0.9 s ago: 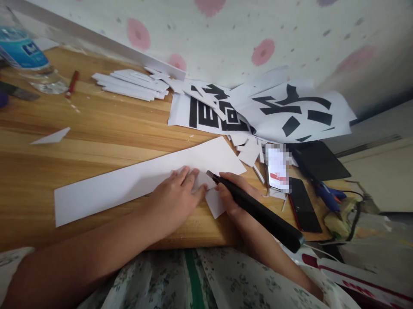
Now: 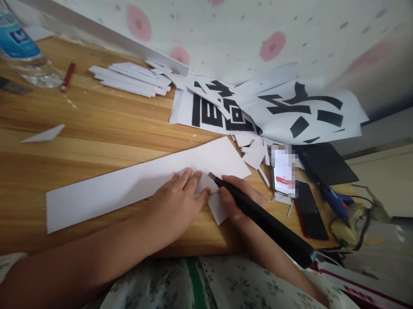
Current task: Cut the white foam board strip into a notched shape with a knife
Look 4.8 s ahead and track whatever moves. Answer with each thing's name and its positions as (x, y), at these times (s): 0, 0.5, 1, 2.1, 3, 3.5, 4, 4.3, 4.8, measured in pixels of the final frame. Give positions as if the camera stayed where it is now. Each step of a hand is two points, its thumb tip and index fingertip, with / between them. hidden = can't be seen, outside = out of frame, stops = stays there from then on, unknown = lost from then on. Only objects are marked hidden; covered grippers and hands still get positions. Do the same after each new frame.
long white foam board strip: (148, 180) (150, 179) (150, 179) (149, 180) (175, 181) (177, 188) (175, 185) (175, 187) (168, 188)
black utility knife: (259, 217) (255, 223) (256, 231) (291, 262) (255, 272) (296, 258) (299, 244) (300, 220) (277, 211)
left hand: (198, 199)/(206, 189) (199, 199)/(206, 189) (197, 198)/(205, 189) (192, 197)/(203, 189) (171, 208)/(176, 173) (164, 206)/(182, 189) (176, 232)/(190, 200) (168, 212)/(187, 196) (156, 197)/(179, 197)
right hand: (223, 189)/(221, 180) (221, 191)/(218, 184) (223, 197)/(220, 190) (248, 222)/(249, 212) (211, 271)/(201, 255) (248, 233)/(243, 222) (253, 208)/(250, 198) (263, 192)/(261, 186) (243, 205)/(238, 192)

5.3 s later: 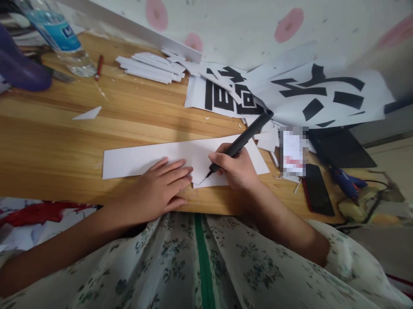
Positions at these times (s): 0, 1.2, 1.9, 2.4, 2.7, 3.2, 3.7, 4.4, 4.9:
black utility knife: (239, 143) (228, 146) (229, 143) (232, 141) (238, 140) (242, 139) (242, 137) (249, 138) (251, 139)
left hand: (185, 198)/(191, 182) (181, 210)/(191, 182) (179, 203)/(193, 184) (180, 200)/(195, 184) (181, 203)/(194, 185) (182, 205)/(194, 185) (185, 206)/(201, 182) (183, 203)/(201, 184) (186, 209)/(201, 183)
right hand: (207, 154)/(216, 162) (202, 156)/(211, 164) (202, 155)/(211, 161) (205, 153)/(214, 159) (211, 149)/(221, 157) (215, 148)/(226, 156) (216, 146)/(224, 154) (223, 145)/(233, 152) (224, 144)/(234, 152)

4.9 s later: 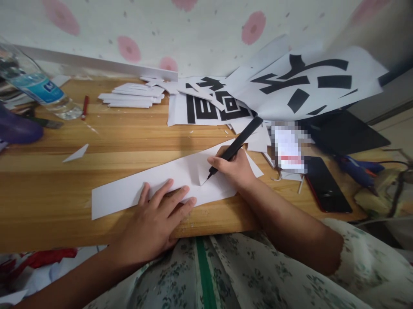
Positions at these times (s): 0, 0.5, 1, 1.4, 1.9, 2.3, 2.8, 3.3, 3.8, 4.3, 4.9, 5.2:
long white foam board strip: (174, 176) (174, 176) (175, 177) (175, 176) (173, 175) (172, 175) (171, 175) (172, 174) (171, 175) (168, 177) stops
black utility knife: (232, 149) (233, 149) (237, 148) (239, 146) (245, 145) (240, 148) (240, 145) (246, 145) (249, 146) (290, 175) (279, 196) (278, 197)
left hand: (183, 233)/(193, 202) (181, 232)/(193, 203) (174, 222)/(192, 202) (172, 222)/(192, 203) (169, 220)/(192, 203) unknown
right hand: (206, 158)/(219, 165) (206, 160)/(218, 166) (211, 157)/(223, 164) (214, 155)/(226, 162) (219, 154)/(230, 159) (215, 156)/(230, 161) (213, 157)/(227, 162) (219, 156)/(230, 161) (221, 151)/(234, 159) (249, 167)/(252, 172) (232, 178)/(239, 177) (230, 179)/(237, 176)

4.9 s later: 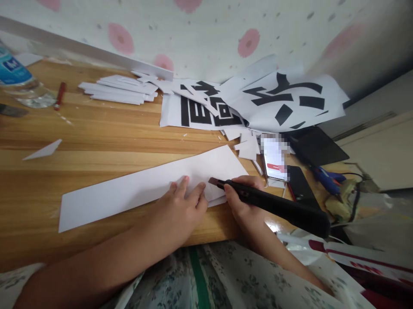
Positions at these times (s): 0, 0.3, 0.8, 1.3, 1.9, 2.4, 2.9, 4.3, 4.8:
long white foam board strip: (155, 184) (155, 184) (154, 185) (155, 184) (157, 184) (161, 183) (174, 182) (161, 164) (161, 166)
black utility knife: (270, 204) (268, 206) (264, 210) (256, 226) (253, 246) (275, 274) (251, 262) (235, 219) (235, 219)
small curved foam piece: hidden hidden hidden hidden hidden hidden hidden (226, 126) (210, 135)
left hand: (192, 204)/(203, 196) (191, 204)/(202, 196) (191, 203)/(203, 196) (196, 206)/(204, 197) (193, 204)/(202, 198) (192, 204)/(200, 197) (190, 212)/(195, 171) (170, 124)/(169, 111) (162, 128)/(167, 127)
right hand: (225, 186)/(232, 184) (223, 186)/(230, 183) (221, 188)/(227, 185) (219, 194)/(223, 197) (220, 205)/(219, 203) (234, 225)/(239, 223) (233, 220)/(226, 200) (232, 116)/(214, 118) (215, 121)/(206, 132)

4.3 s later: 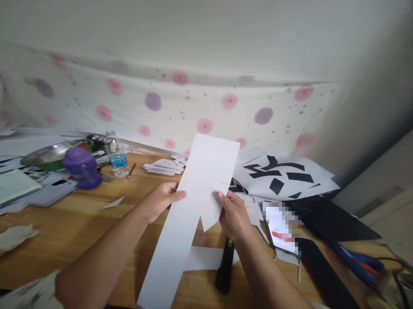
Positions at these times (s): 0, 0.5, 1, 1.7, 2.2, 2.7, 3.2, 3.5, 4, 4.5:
long white foam board strip: (184, 215) (183, 217) (185, 216) (189, 223) (182, 212) (180, 209) (176, 216) (177, 213) (178, 213) (183, 212)
black utility knife: (226, 264) (226, 264) (226, 264) (226, 264) (226, 264) (226, 264) (226, 264) (214, 235) (196, 198) (203, 199)
small curved foam piece: (219, 196) (213, 200) (213, 204) (216, 211) (230, 205) (210, 198) stops
left hand: (192, 193)/(191, 186) (187, 195)/(189, 194) (186, 197)/(190, 194) (194, 203)/(195, 201) (186, 195)/(186, 194) (181, 190)/(179, 188) (180, 192)/(180, 190) (182, 194)/(181, 190) (182, 192)/(183, 190) (186, 195)/(188, 191)
right hand: (219, 192)/(213, 191) (213, 193)/(210, 198) (214, 195)/(208, 196) (217, 195)/(211, 194) (230, 189)/(230, 194) (238, 244)/(223, 241) (228, 228)/(222, 216) (215, 236)/(219, 210) (205, 210)/(202, 209) (203, 210)/(205, 214)

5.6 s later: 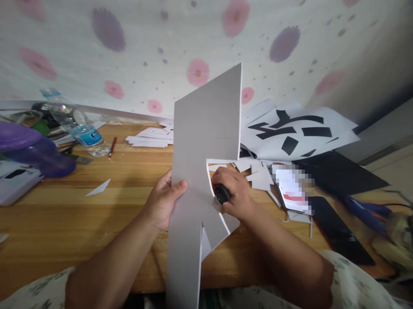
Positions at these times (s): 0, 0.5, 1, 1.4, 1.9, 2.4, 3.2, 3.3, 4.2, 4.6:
long white foam board strip: (192, 197) (186, 194) (190, 197) (191, 198) (191, 196) (190, 195) (190, 197) (190, 196) (191, 197) (174, 191)
black utility knife: (221, 193) (227, 176) (220, 186) (222, 182) (225, 172) (228, 164) (222, 160) (223, 160) (228, 169) (228, 174)
left hand: (189, 183)/(191, 174) (187, 180)/(188, 172) (188, 181)/(191, 173) (190, 182)/(193, 173) (190, 181)/(192, 172) (192, 177)/(191, 172) (192, 179)/(196, 172) (193, 179)/(196, 172) (194, 180)/(195, 175) (177, 168)/(175, 165)
right hand: (214, 187)/(215, 193) (216, 175)/(217, 179) (211, 184)/(208, 187) (214, 180)/(209, 180) (217, 175)/(211, 174) (209, 168)/(210, 165) (209, 167)/(207, 164) (209, 167)/(208, 165) (212, 182)/(213, 182) (211, 178)/(213, 178)

